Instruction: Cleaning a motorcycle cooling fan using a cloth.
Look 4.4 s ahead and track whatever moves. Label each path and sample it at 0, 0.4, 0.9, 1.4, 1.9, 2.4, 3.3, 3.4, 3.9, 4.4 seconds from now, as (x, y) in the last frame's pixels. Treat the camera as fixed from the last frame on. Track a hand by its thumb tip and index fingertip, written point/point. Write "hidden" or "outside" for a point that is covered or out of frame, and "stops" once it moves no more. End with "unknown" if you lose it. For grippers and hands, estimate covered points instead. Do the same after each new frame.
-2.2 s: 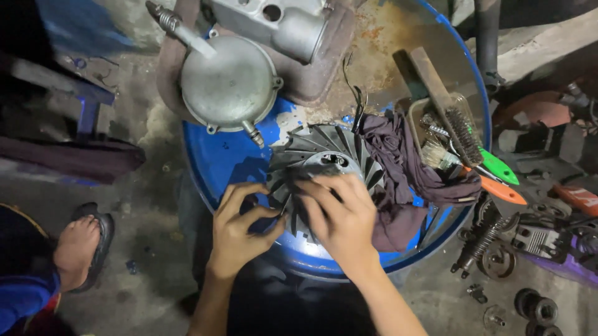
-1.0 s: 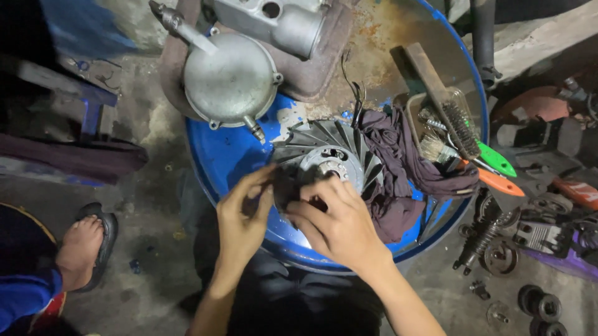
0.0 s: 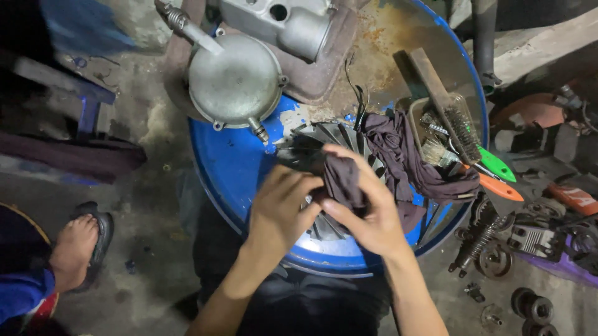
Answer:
left hand: (325, 187)/(324, 182) (300, 214)/(278, 181) (288, 213)/(276, 185) (282, 215)/(279, 184) (286, 206)/(280, 183) (286, 208)/(284, 179) (286, 222)/(284, 176) (285, 227)/(286, 175) (279, 216)/(289, 177) (273, 213)/(289, 176)
right hand: (322, 199)/(326, 168) (317, 197)/(309, 180) (306, 196)/(307, 187) (298, 234)/(310, 231) (308, 214)/(301, 190) (304, 225)/(288, 206) (314, 235)/(293, 214) (334, 218)/(315, 190) (326, 221)/(305, 206) (340, 243)/(312, 226)

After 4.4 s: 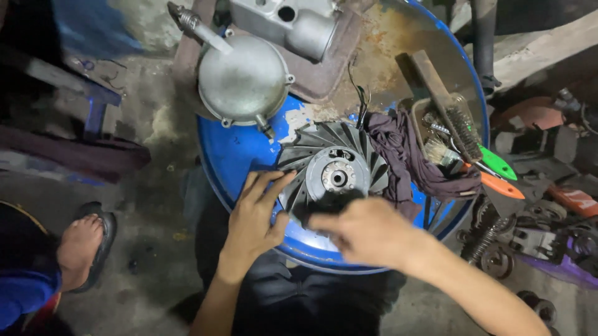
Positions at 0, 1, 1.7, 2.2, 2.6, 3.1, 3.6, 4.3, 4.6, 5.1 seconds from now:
dark purple cloth: (400, 175) (396, 177) (395, 186) (395, 186) (397, 194) (401, 187) (401, 187) (404, 184) (407, 185) (402, 191)
left hand: (278, 212)/(294, 175) (288, 209)/(288, 173) (290, 211)/(290, 176) (288, 211)/(290, 174) (290, 214)/(292, 180) (296, 211)/(297, 178) (295, 208)/(297, 180) (294, 208)/(287, 185) (324, 226)/(315, 179) (338, 241)/(320, 178)
right hand: (344, 241)/(317, 224) (356, 233)/(336, 221) (350, 270)/(346, 252) (333, 261)/(337, 251) (339, 269)/(328, 242) (365, 278)/(361, 249) (370, 265)/(355, 255) (383, 251)/(374, 226) (372, 255)/(365, 240) (373, 265)/(367, 233)

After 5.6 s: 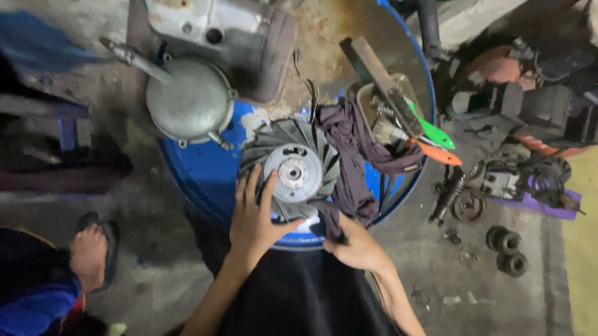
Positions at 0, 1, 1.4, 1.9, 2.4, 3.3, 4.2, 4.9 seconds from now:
dark purple cloth: (352, 170) (351, 170) (350, 166) (352, 169) (354, 168) (356, 161) (350, 158) (349, 157)
right hand: (324, 245)/(320, 228) (322, 230)/(327, 215) (328, 226)/(336, 215) (307, 244)/(304, 225) (329, 218)/(327, 195) (349, 198)/(343, 178) (336, 199)/(335, 168) (340, 203)/(338, 167)

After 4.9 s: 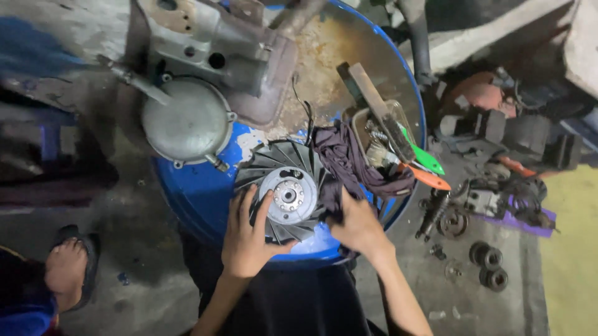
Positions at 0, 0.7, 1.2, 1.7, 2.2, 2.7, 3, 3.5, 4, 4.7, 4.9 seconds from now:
dark purple cloth: (344, 177) (346, 176) (344, 169) (343, 172) (339, 172) (343, 170) (343, 168) (342, 169) (343, 160) stops
right hand: (335, 223)/(333, 187) (329, 215)/(328, 189) (323, 201)/(330, 191) (319, 206)/(328, 198) (316, 205)/(317, 181) (316, 203)/(318, 182) (311, 201)/(315, 176) (305, 194)/(307, 170) (311, 184)/(310, 168) (313, 196)/(313, 180) (298, 185)/(289, 167)

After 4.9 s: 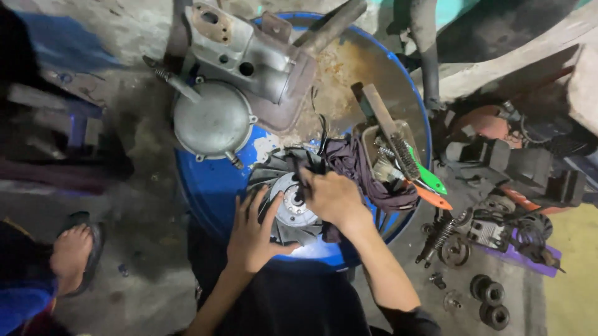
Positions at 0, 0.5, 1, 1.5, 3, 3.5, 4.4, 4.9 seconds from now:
dark purple cloth: (349, 175) (348, 170) (345, 166) (341, 165) (338, 174) (335, 185) (343, 172) (340, 170)
right hand: (309, 190)/(301, 173) (318, 190)/(311, 175) (305, 186)/(300, 172) (314, 194)/(301, 172) (284, 190)/(279, 185) (289, 184)/(287, 179) (284, 190)/(282, 181) (283, 186)/(281, 179)

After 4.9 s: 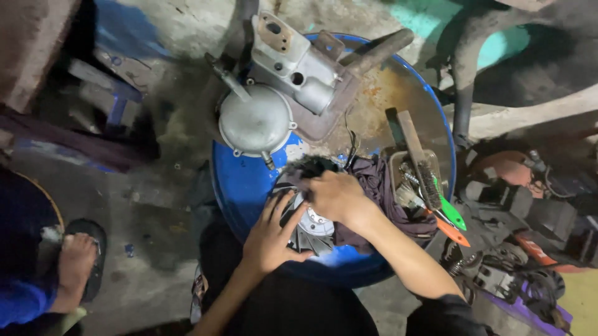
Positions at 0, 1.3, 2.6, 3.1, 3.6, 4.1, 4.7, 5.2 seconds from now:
dark purple cloth: (369, 191) (369, 216) (377, 217) stops
left hand: (307, 254)/(307, 202) (305, 252)/(293, 209) (359, 286)/(357, 221) (360, 280)/(356, 212) (361, 294)/(359, 229) (348, 299)/(354, 239) (356, 296)/(357, 235) (357, 288)/(355, 225)
right hand: (312, 197)/(309, 190) (297, 250)/(304, 212) (335, 261)/(344, 242) (333, 246)/(341, 246) (334, 265)/(341, 259) (333, 276)/(337, 258) (335, 264)/(338, 253) (326, 259)/(339, 248)

